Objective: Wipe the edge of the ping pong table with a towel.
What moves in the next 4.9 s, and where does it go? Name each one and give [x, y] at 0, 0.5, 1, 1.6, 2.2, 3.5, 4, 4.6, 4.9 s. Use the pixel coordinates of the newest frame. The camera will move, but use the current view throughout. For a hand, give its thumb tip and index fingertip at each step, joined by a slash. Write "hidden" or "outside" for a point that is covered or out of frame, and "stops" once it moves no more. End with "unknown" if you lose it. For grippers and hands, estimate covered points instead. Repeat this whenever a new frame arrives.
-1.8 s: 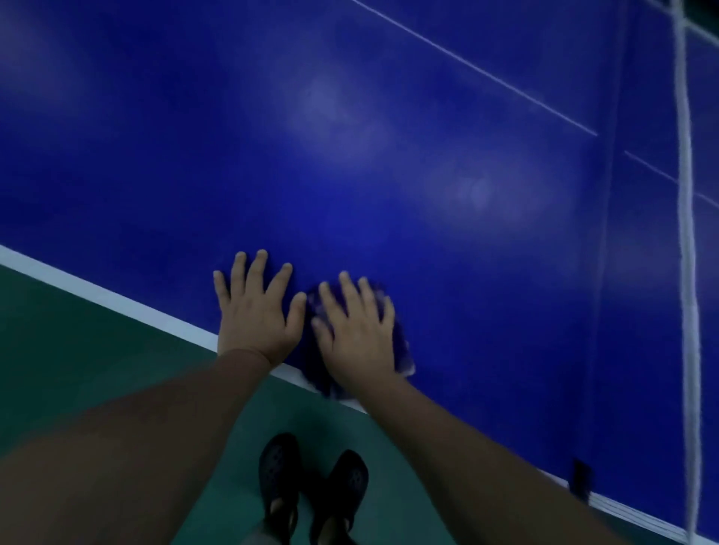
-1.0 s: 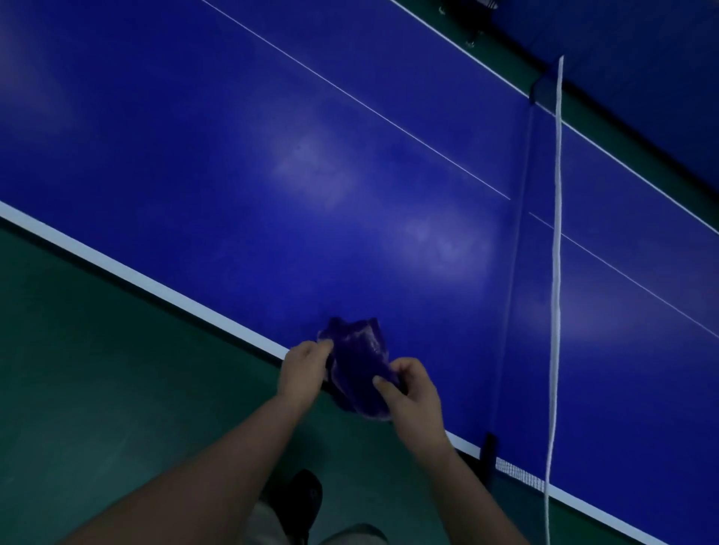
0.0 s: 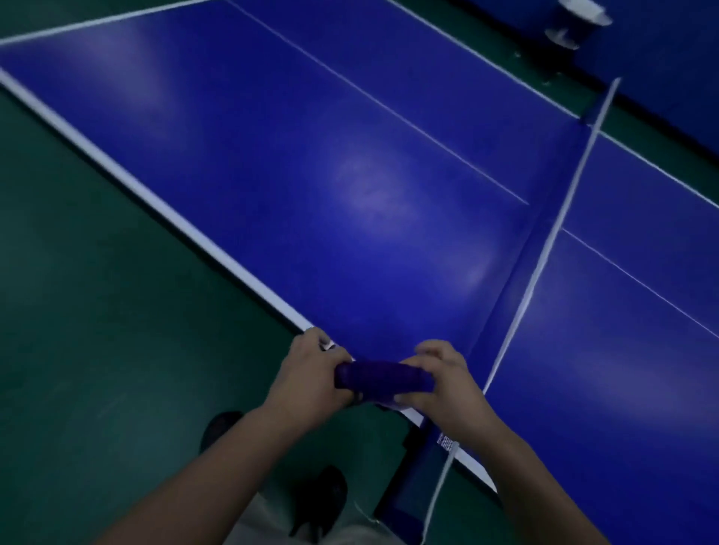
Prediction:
purple towel: [382, 381] [338, 452] [351, 404] [363, 395] [324, 365] [305, 349] [287, 332] [275, 321] [246, 296]
left hand: [365, 396]/[354, 367] [352, 418]/[351, 381] [363, 397]/[313, 389] [374, 380]/[331, 383] [328, 359]/[298, 357] [312, 338]/[288, 339] [302, 324]/[260, 328] [280, 311]/[256, 315] [256, 292]/[229, 293]
right hand: [392, 399]/[392, 371] [348, 401]/[317, 388] [344, 363]/[329, 346] [345, 357]/[324, 342] [344, 358]/[325, 338] [279, 296]/[262, 279] stops

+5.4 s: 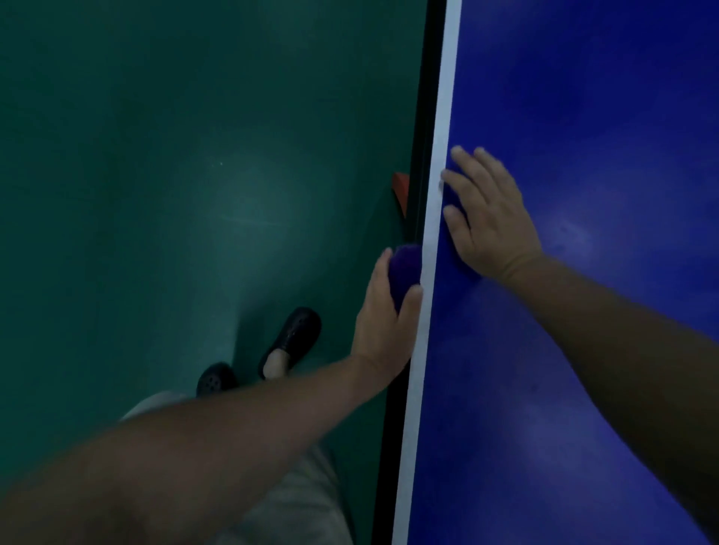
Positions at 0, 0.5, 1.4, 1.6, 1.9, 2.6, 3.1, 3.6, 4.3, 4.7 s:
purple towel: [404, 275] [417, 164] [412, 221] [412, 196] [418, 167] [423, 106] outside outside outside outside
left hand: [421, 285]/[391, 247] [425, 168]/[398, 146] [424, 228]/[399, 195] [422, 195]/[398, 169] [428, 173]/[403, 146] [437, 111]/[412, 83] [445, 1]/outside outside outside outside
right hand: [452, 205]/[453, 172] [440, 159]/[443, 127] [443, 162]/[441, 131] [443, 161]/[442, 130] [441, 160]/[442, 129] [458, 16]/outside [457, 21]/outside [460, 19]/outside [458, 21]/outside outside

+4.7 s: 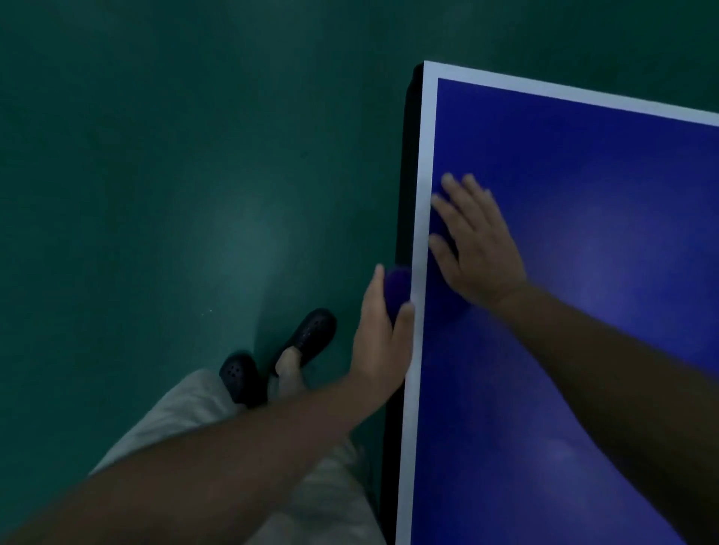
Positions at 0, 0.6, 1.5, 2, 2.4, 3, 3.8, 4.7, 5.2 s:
purple towel: [397, 292] [398, 244] [409, 57] [409, 71] [461, 70] [514, 82] [569, 62] [572, 84] [602, 67]
left hand: [409, 299]/[379, 264] [416, 249]/[394, 220] [418, 51]/[395, 49] [424, 60]/[403, 61] [482, 62]/[488, 69] [521, 76]/[530, 82] [564, 64]/[584, 63] [579, 80]/[579, 90] [598, 71]/[616, 68]
right hand: [435, 231]/[440, 194] [432, 181]/[439, 142] [448, 100]/[455, 81] [451, 98]/[455, 82] [452, 100]/[470, 84] [511, 90]/[528, 98] [588, 105]/[617, 122] [588, 106]/[614, 125] [589, 107]/[608, 126]

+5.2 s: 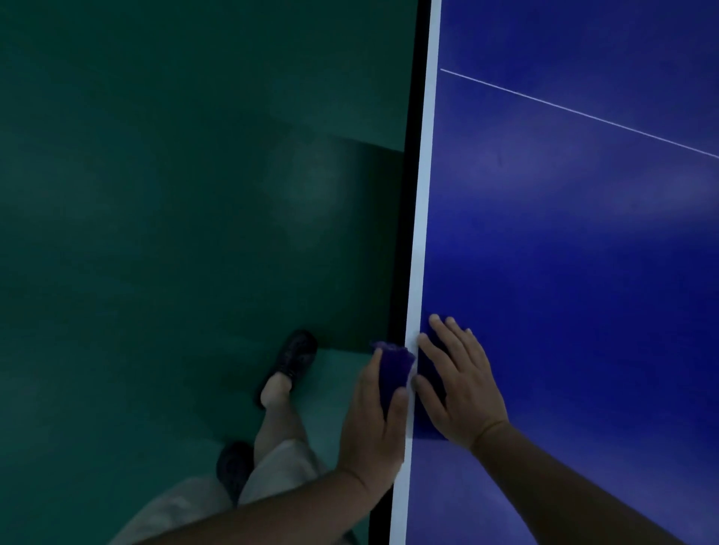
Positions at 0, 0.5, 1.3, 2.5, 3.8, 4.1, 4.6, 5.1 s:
purple towel: [393, 373] [396, 322] [398, 264] [402, 220] [417, 50] [412, 71] [415, 37] outside
left hand: [404, 386]/[388, 348] [409, 337]/[392, 299] [410, 270]/[389, 246] [416, 230]/[397, 203] [426, 52]/[409, 44] [424, 77]/[407, 58] [427, 42]/[409, 28] [425, 0]/outside
right hand: [418, 370]/[423, 332] [427, 266]/[434, 240] [429, 248]/[435, 220] [433, 150]/[438, 137] [440, 38]/[444, 28] [440, 40]/[444, 30] [439, 42]/[443, 31] outside

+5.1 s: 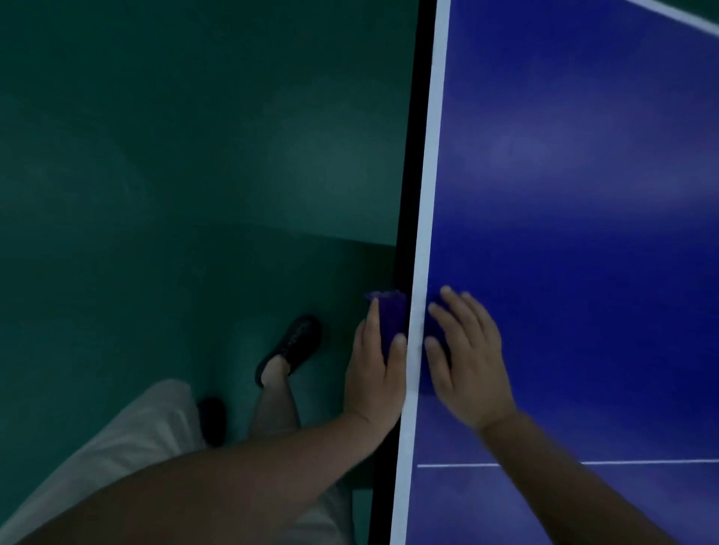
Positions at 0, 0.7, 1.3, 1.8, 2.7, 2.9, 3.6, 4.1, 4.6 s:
purple towel: [390, 320] [404, 211] [416, 85] [412, 80] outside outside outside outside outside
left hand: [399, 333]/[378, 297] [412, 227]/[393, 192] [424, 93]/[401, 74] [422, 82]/[399, 68] outside outside outside outside outside
right hand: [434, 334]/[436, 306] [445, 115]/[451, 90] [453, 27]/[463, 3] [456, 29]/[463, 10] [454, 33]/[460, 17] outside outside outside outside

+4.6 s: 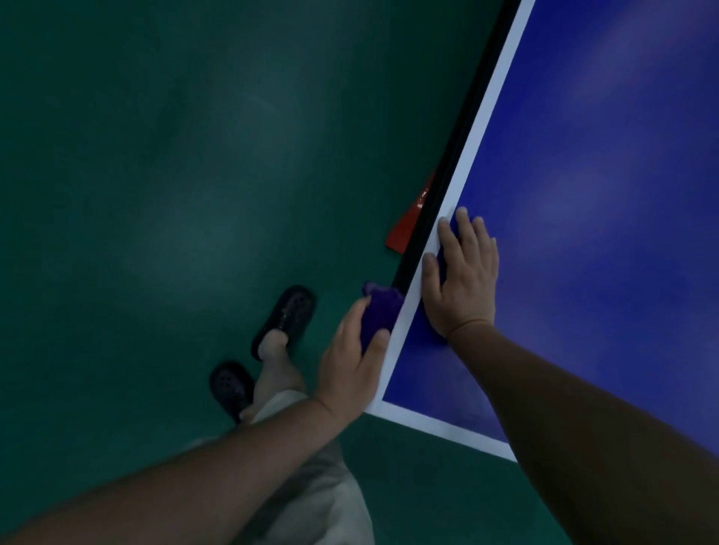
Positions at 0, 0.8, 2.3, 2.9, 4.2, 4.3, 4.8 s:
purple towel: [380, 315] [405, 257] [480, 90] [460, 109] outside outside outside
left hand: [384, 329]/[375, 298] [419, 270]/[403, 246] [493, 90]/[471, 77] [474, 115]/[455, 96] outside outside outside
right hand: [432, 253]/[448, 217] [443, 246]/[448, 221] [510, 80]/[522, 52] [508, 85]/[520, 54] outside outside outside

